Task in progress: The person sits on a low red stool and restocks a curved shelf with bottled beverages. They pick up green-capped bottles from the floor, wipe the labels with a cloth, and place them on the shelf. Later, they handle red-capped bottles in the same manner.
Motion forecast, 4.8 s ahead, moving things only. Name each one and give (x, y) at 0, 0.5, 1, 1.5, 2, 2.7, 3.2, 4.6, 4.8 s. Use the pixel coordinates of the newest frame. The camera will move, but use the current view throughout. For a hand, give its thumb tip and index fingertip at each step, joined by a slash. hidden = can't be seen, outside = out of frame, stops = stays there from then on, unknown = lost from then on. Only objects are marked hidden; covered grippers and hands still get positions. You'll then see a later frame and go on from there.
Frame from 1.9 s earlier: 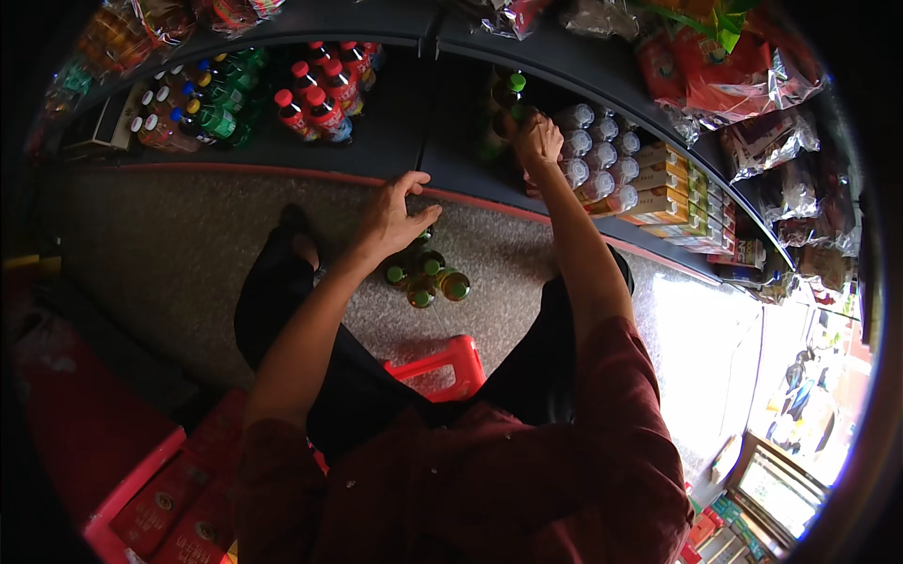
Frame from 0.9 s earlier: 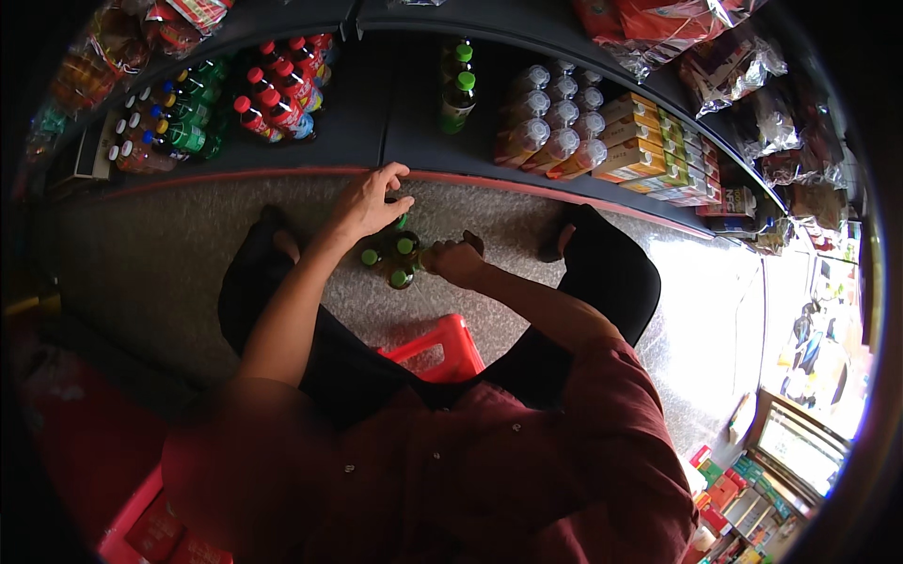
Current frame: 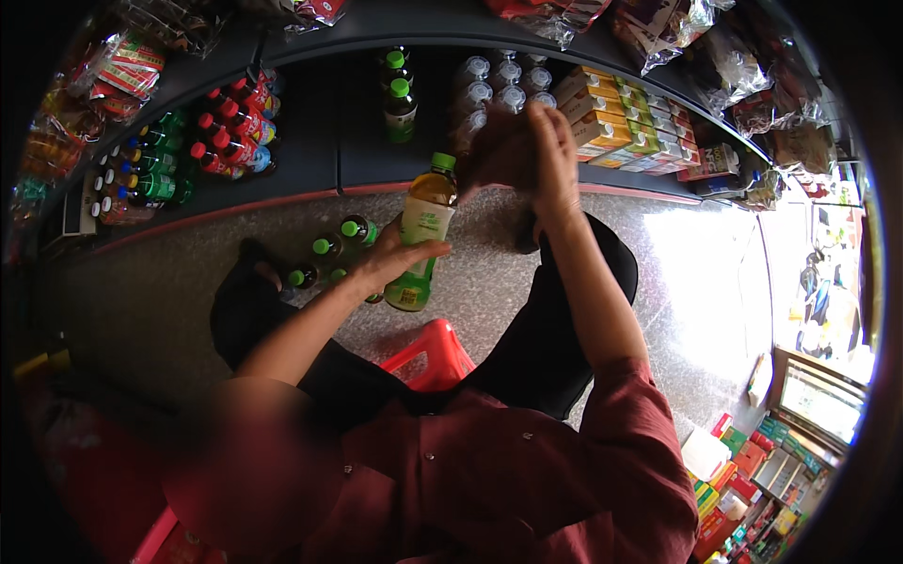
brown wiping cloth: (497, 155) (429, 184) (378, 180) (410, 154) (452, 138) (406, 214) (393, 202) (401, 243) (399, 249)
green-capped tea bottle: (422, 234) (409, 248) (398, 228) (402, 219) (398, 194) (368, 160) (394, 177) (377, 192) (375, 204)
left hand: (446, 250)/(439, 231) (434, 266)/(421, 237) (408, 229)/(430, 236) (397, 201)/(417, 203) (371, 176)/(440, 203) (342, 163)/(392, 188) (360, 169)/(401, 173) (366, 178)/(389, 191) (362, 181)/(391, 198)
right hand: (520, 115)/(511, 109) (422, 155)/(419, 168) (432, 140)/(399, 153) (433, 131)/(420, 130) (446, 106)/(433, 98) (382, 281)/(350, 266) (383, 258)/(362, 236) (386, 326)/(370, 318) (391, 336)/(374, 327)

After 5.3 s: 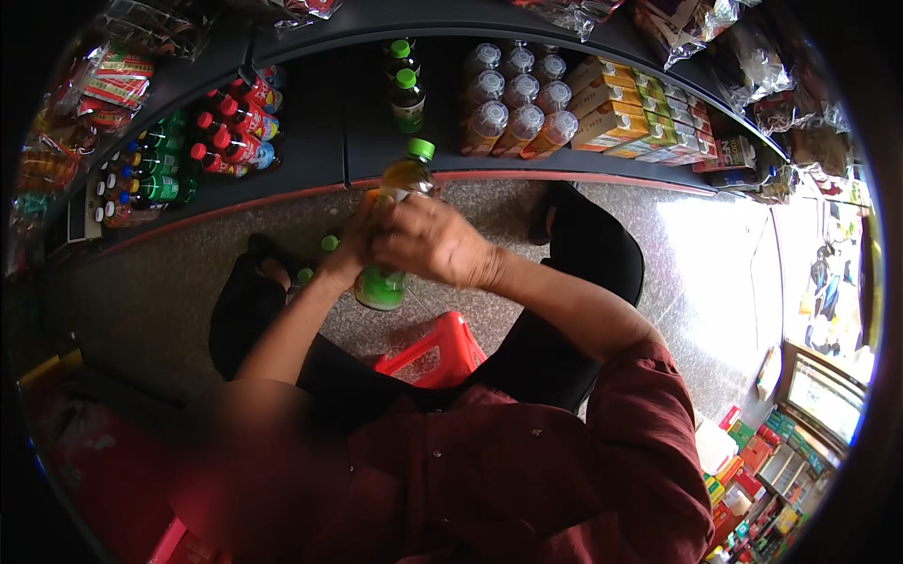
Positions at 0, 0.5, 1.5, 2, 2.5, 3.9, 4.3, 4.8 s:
brown wiping cloth: (384, 226) (472, 210) (460, 220) (436, 157) (460, 152) (481, 163) (521, 175) (485, 180)
green-capped tea bottle: (394, 228) (404, 212) (408, 202) (412, 148) (413, 133) stops
green-capped tea bottle: hidden (386, 258) (386, 258) (386, 258) (386, 258) (386, 258) (389, 252) (416, 239)
left hand: (378, 196)/(411, 199) (417, 234)/(393, 182) (412, 228)/(391, 185) (379, 218)/(359, 186) (369, 236)/(353, 206) (387, 254)/(377, 232) (389, 265)/(381, 238) (421, 242)/(411, 225)
right hand: (395, 265)/(381, 252) (435, 171)/(450, 170) (429, 188)/(448, 166) (404, 139)/(438, 122) (403, 122)/(429, 100) (451, 120)/(459, 112) (497, 132)/(495, 133) (478, 142)/(472, 142)

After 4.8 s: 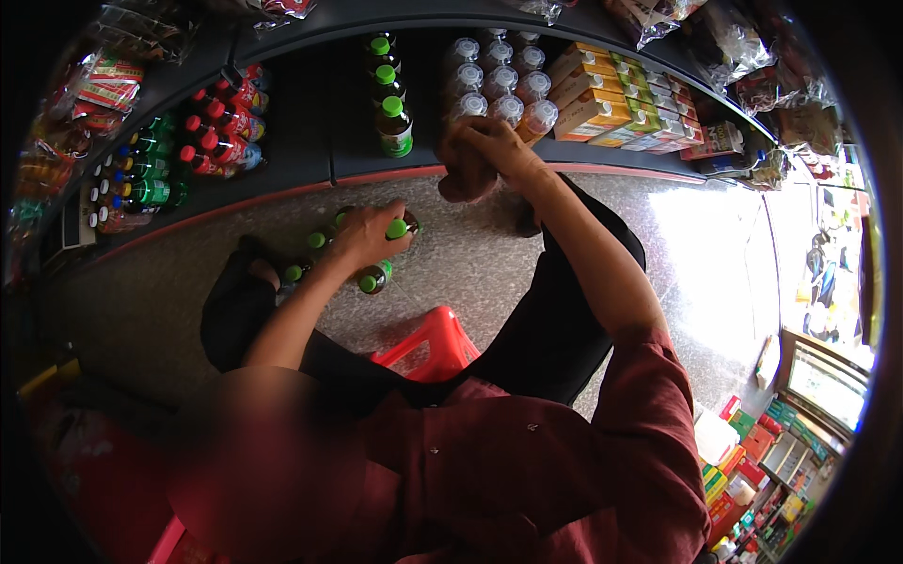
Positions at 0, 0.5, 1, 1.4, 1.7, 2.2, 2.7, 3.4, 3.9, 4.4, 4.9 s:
brown wiping cloth: (466, 169) (401, 269) (375, 281) (379, 306) (331, 294) (327, 255) (324, 283) (338, 282) (405, 261) (372, 185) (350, 132)
green-capped tea bottle: (399, 230) (354, 201) (319, 205) (306, 238) (296, 251) (354, 344) (344, 348) (360, 346) (339, 287) (308, 204) (290, 135)
left hand: (405, 234)/(394, 217) (283, 160)/(279, 175) (238, 191)/(272, 148) (276, 213)/(291, 194) (249, 235)/(317, 217) (319, 285)/(362, 283) (291, 290)/(334, 284) (323, 291)/(359, 289) (379, 289)/(350, 242) (333, 229)/(309, 181) (275, 214)/(248, 180)
right hand: (457, 132)/(452, 133) (408, 165)/(379, 196) (385, 185)/(354, 209) (359, 245)/(352, 253) (330, 364)/(310, 333) (342, 225)/(334, 236) (311, 279)/(312, 261) (330, 290)/(320, 273) (369, 253)/(326, 232) (297, 216)/(325, 179) (283, 117)/(315, 90)

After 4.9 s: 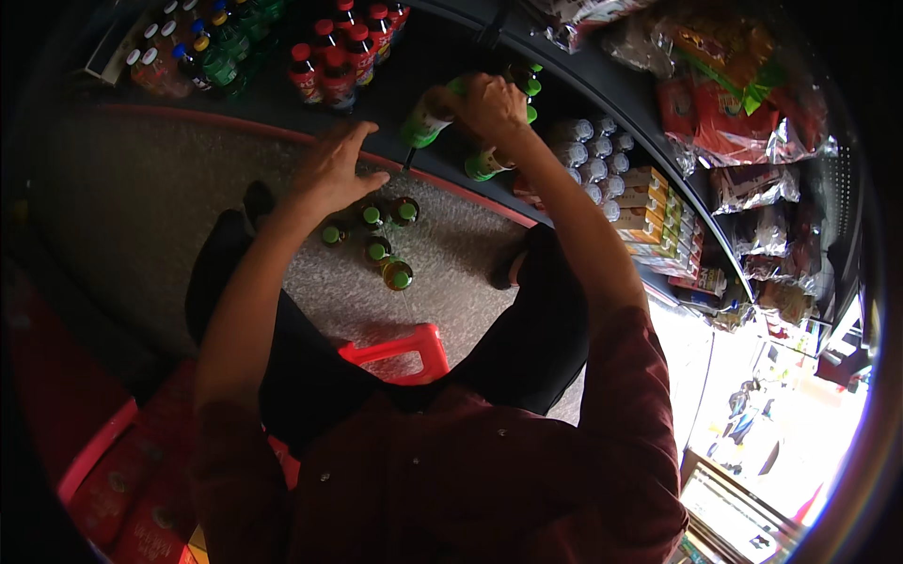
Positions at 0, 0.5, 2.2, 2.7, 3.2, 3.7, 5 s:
brown wiping cloth: (487, 147) (519, 117) hidden (515, 212) (520, 162) (465, 179) (406, 232)
green-capped tea bottle: (435, 113) (468, 78) (490, 73) stops
green-capped tea bottle: (405, 211) (405, 211) (403, 212) (441, 235) (475, 226) (471, 219) (424, 203)
left hand: (380, 175)/(373, 126) (370, 202)/(366, 154) (371, 220)/(371, 178) (423, 212)/(418, 184) (445, 186)/(489, 219) (441, 183)/(465, 199) (390, 149)/(452, 185)
right hand: (442, 93)/(475, 88) (475, 54)/(485, 67) (397, 211)/(404, 199) (489, 171)/(491, 163) (495, 172)/(509, 139) (465, 239)/(460, 216) (404, 314)/(394, 280)

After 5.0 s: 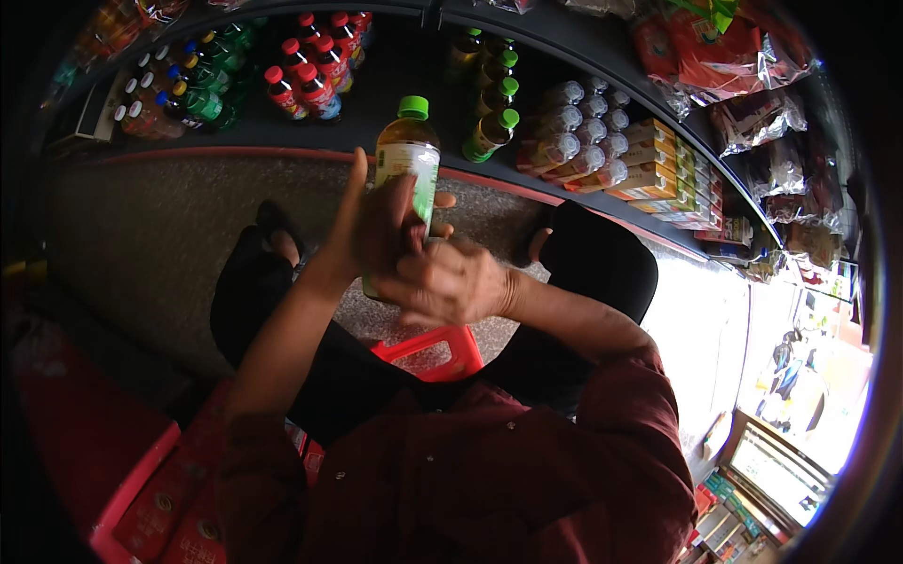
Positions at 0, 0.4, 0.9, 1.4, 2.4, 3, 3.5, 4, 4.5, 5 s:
brown wiping cloth: (391, 226) (474, 128) (413, 204) (483, 213) (497, 223) (466, 146) (520, 150) (521, 153) hidden hidden
green-capped tea bottle: (401, 195) (424, 235) (428, 218) (423, 244) (411, 253) (427, 138) (452, 74) (460, 74) stops
left hand: (362, 149)/(434, 171) (406, 175)/(449, 196) (404, 170)/(438, 174) (440, 202)/(448, 199) (412, 208)/(444, 220) (396, 172)/(380, 150) (398, 177)/(380, 151) (409, 186)/(389, 155) (400, 179)/(380, 150) (411, 192)/(394, 166)
right hand: (403, 306)/(385, 275) (460, 161)/(456, 135) (421, 248)/(413, 229) (466, 139)/(459, 148) (449, 188)/(445, 181) (438, 126)/(453, 111) (450, 63)/(465, 52) (460, 51)/(471, 43) (407, 270)/(421, 247) (422, 269)/(422, 262)

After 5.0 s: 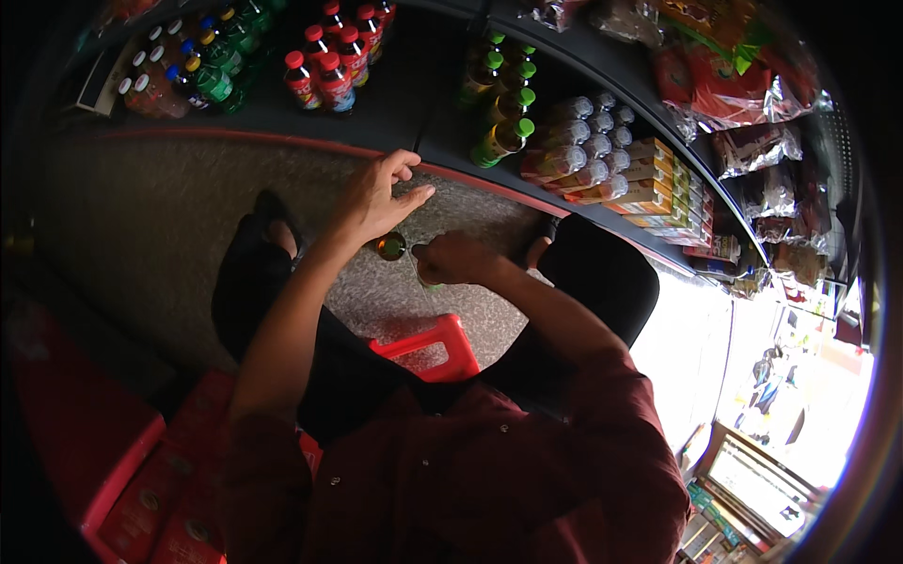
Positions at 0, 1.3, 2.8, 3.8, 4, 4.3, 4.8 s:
brown wiping cloth: hidden (475, 147) (446, 191) (434, 262) (453, 217) (464, 170) (473, 190)
green-capped tea bottle: (427, 271) (433, 242) (443, 207) (432, 200) (441, 209) (438, 238) (438, 241)
left hand: (433, 191)/(415, 164) (459, 243)/(455, 201) (406, 155)/(452, 173) (401, 158)/(446, 173) (417, 161)/(455, 175) (416, 171)/(452, 183) (435, 180)/(454, 193)
right hand: (429, 269)/(428, 262) (457, 172)/(447, 153) (430, 226)/(425, 201) (410, 322)/(391, 314) (425, 281)/(411, 262) (443, 212)/(437, 190) (439, 249)/(423, 234)

